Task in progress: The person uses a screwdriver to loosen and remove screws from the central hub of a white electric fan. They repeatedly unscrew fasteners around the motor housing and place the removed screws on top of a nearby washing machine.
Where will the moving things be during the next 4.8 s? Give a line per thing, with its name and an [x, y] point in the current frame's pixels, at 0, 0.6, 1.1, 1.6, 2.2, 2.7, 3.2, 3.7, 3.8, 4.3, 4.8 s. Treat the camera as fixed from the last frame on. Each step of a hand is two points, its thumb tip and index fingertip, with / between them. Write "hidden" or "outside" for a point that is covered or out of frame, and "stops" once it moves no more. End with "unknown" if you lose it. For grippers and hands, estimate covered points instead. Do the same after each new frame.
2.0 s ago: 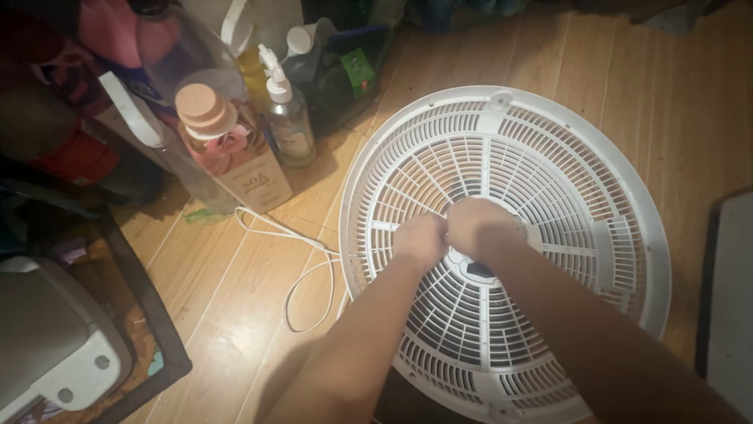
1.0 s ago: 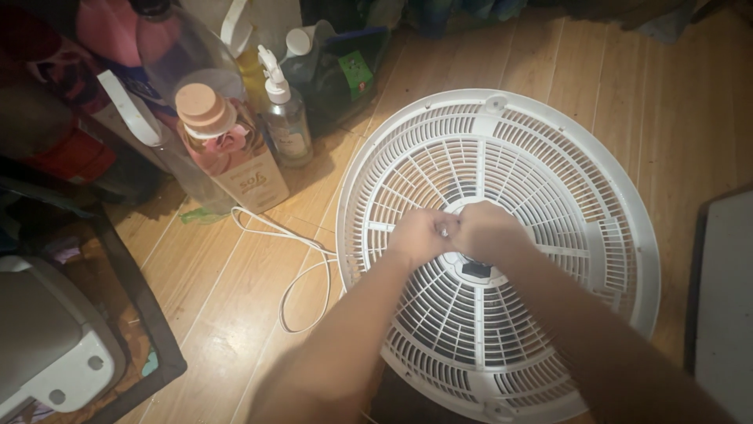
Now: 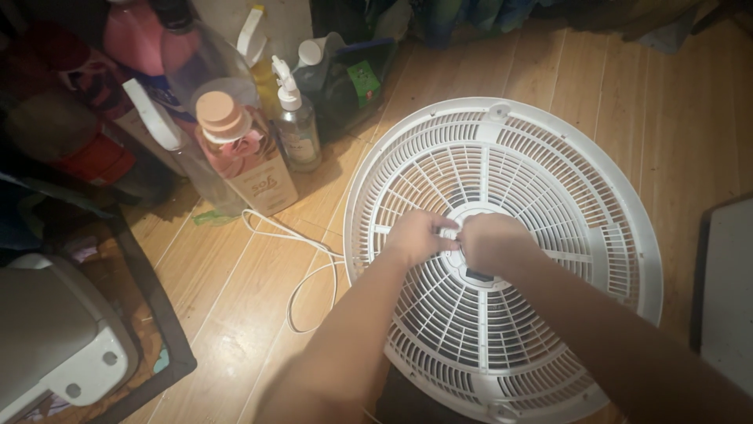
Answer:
black-handled screwdriver: [457, 238] [449, 242] hidden hidden [522, 254] [535, 262] [536, 261] [536, 263] [535, 262] [502, 235] [474, 234]
left hand: [456, 252]/[454, 228] [447, 251]/[440, 252] [441, 249]/[438, 247] [460, 255]/[447, 241] [454, 260]/[453, 255] [450, 254]/[446, 254] [446, 242]/[445, 245] [456, 234]/[444, 232] [459, 235]/[446, 229] [459, 241]/[457, 235] [462, 244]/[462, 233]
right hand: [471, 246]/[476, 242] [467, 241]/[468, 244] [469, 257]/[465, 255] [461, 244]/[468, 232] [525, 254]/[524, 256] [529, 265]/[524, 261] [528, 263]/[523, 261] [527, 263]/[519, 259] [527, 263]/[519, 258] [498, 239]/[496, 232] [483, 240]/[485, 240]

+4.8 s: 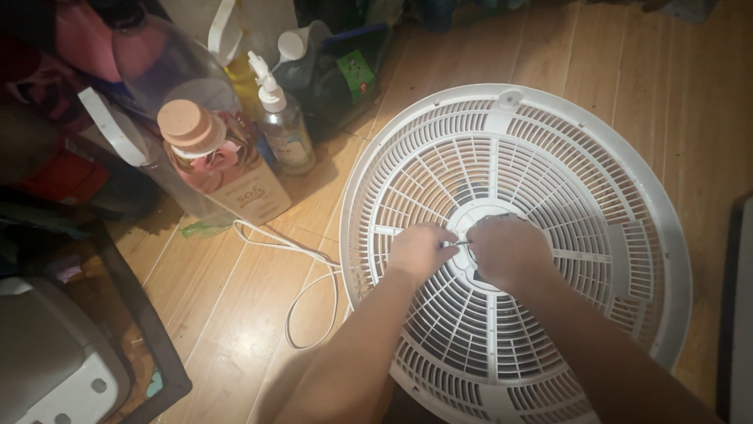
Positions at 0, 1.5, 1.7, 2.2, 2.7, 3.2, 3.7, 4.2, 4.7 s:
left hand: [455, 253]/[454, 241] [434, 246]/[425, 242] [429, 247]/[431, 246] [438, 244]/[433, 242] [442, 241]/[439, 238] [456, 265]/[456, 246] [445, 249]/[447, 242] [450, 250]/[443, 248] [457, 259]/[446, 238]
right hand: [474, 248]/[476, 247] [433, 241]/[437, 237] [446, 249]/[446, 244] [437, 235]/[443, 235] [449, 247]/[449, 248] [461, 246]/[472, 244] [463, 249]/[468, 251] [461, 245]/[460, 242] [454, 248]/[463, 248]

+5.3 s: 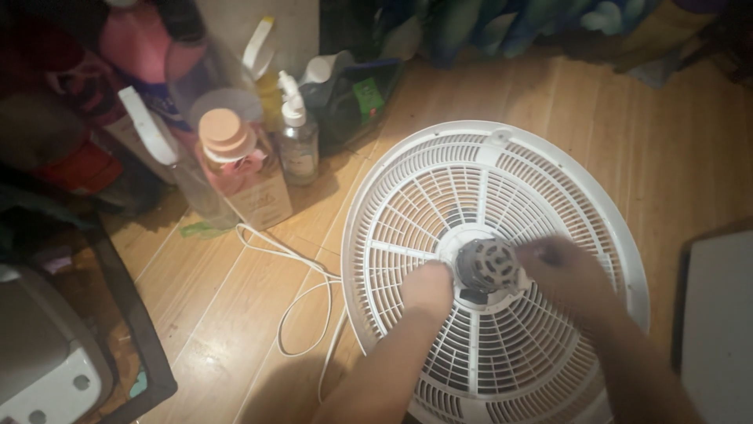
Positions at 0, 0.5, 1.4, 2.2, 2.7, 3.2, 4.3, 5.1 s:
black-handled screwdriver: [535, 251] [521, 288] [486, 288] [492, 257] [481, 267] [498, 266] [553, 257] [520, 250]
small metal screw: hidden hidden hidden hidden hidden hidden [498, 236] [473, 235]
left hand: [441, 281]/[442, 280] [428, 253]/[423, 255] [415, 255]/[418, 254] [427, 224]/[425, 215] [431, 239]/[426, 231] [442, 236]/[453, 223] [495, 234]/[507, 214] [469, 235]/[471, 230]
right hand: [521, 255]/[523, 253] [537, 287]/[515, 284] [492, 284]/[478, 276] [493, 269]/[492, 257] [482, 285]/[478, 266] [495, 275]/[490, 257] [549, 267]/[539, 252] [520, 255]/[512, 240]

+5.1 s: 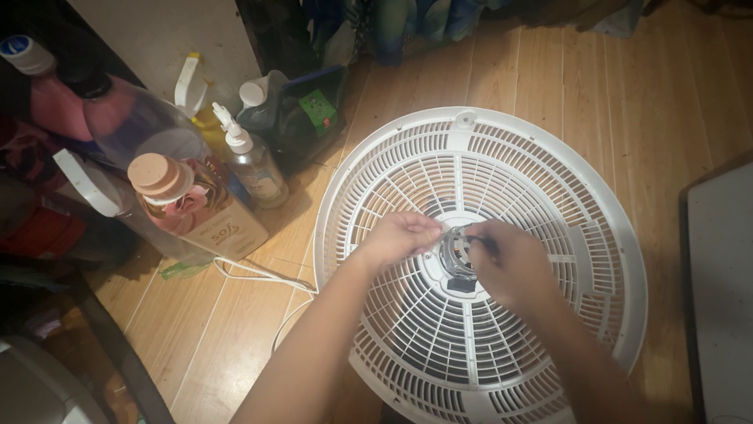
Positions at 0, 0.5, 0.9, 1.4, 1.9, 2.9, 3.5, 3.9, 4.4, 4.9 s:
black-handled screwdriver: [476, 239] [452, 235] [444, 237] [440, 237] [424, 241] [497, 235] [498, 243] [498, 245] [473, 229] [460, 224]
small metal screw: [444, 232] hidden hidden hidden hidden hidden hidden hidden [424, 224] [428, 224]
left hand: [439, 232]/[443, 228] [440, 249]/[441, 240] [439, 249]/[439, 241] [433, 250]/[431, 242] [418, 256]/[422, 243] [403, 229]/[400, 227] [422, 230]/[418, 231] [419, 228]/[417, 228] [424, 231]/[421, 225] [424, 228]/[425, 225]
right hand: [475, 243]/[470, 231] [457, 237]/[453, 235] [454, 241]/[454, 240] [451, 240]/[450, 240] [434, 243]/[430, 238] [495, 245]/[488, 229] [496, 255]/[489, 235] [497, 255]/[489, 239] [468, 235]/[465, 222] [458, 233]/[455, 223]

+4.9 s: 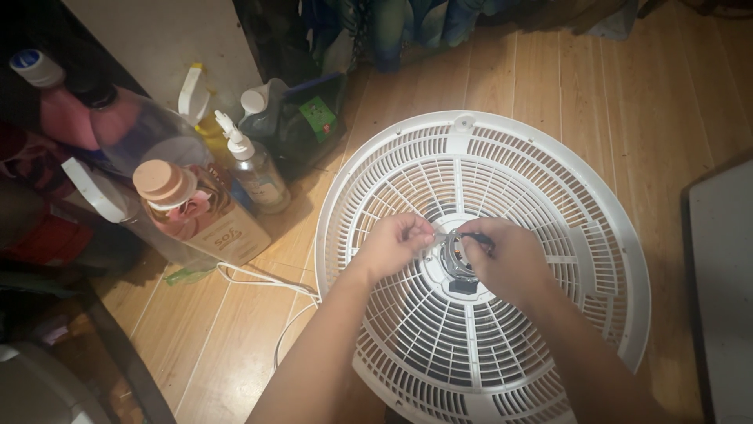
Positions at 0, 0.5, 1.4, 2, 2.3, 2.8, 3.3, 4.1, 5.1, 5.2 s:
black-handled screwdriver: [469, 236] [457, 230] [440, 236] hidden hidden hidden hidden hidden hidden hidden
left hand: [431, 239]/[432, 236] [432, 238]/[436, 234] [429, 250]/[433, 242] [423, 246]/[435, 238] [438, 253]/[439, 247] [436, 257]/[443, 258] [448, 252]/[448, 251] [443, 246]/[442, 241] [431, 268]/[429, 231] [433, 273]/[430, 237]
right hand: [467, 244]/[463, 234] [455, 234]/[453, 224] [450, 239]/[441, 230] [455, 246]/[444, 240] [451, 250]/[449, 243] [436, 244]/[459, 244] [460, 250]/[464, 242] [456, 248]/[456, 246] [454, 246]/[458, 236] [463, 248]/[466, 246]

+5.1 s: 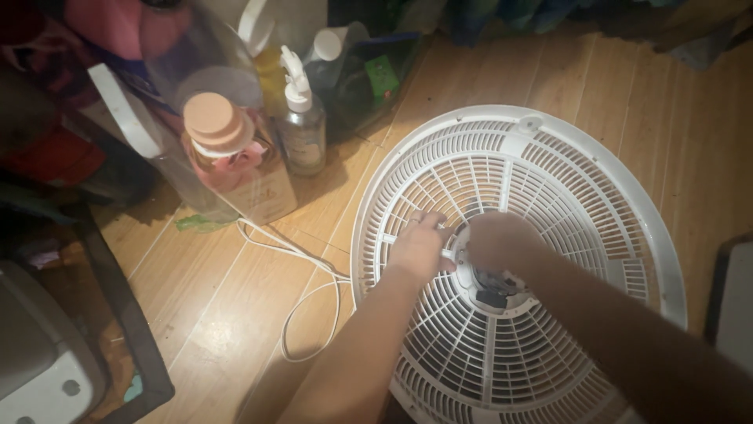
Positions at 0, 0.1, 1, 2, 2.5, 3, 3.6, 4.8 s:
left hand: [449, 271]/[452, 231] [449, 277]/[452, 237] [454, 277]/[458, 239] [447, 266]/[449, 224] [447, 262]/[446, 217] [449, 244]/[444, 244] [442, 236]/[456, 217] [449, 262]/[449, 229]
right hand: [474, 251]/[480, 241] [480, 253]/[483, 251] [474, 248]/[472, 245] [465, 249]/[463, 238] [461, 235]/[460, 231] [449, 218]/[456, 218] [482, 251]/[481, 247] [455, 227]/[474, 236]

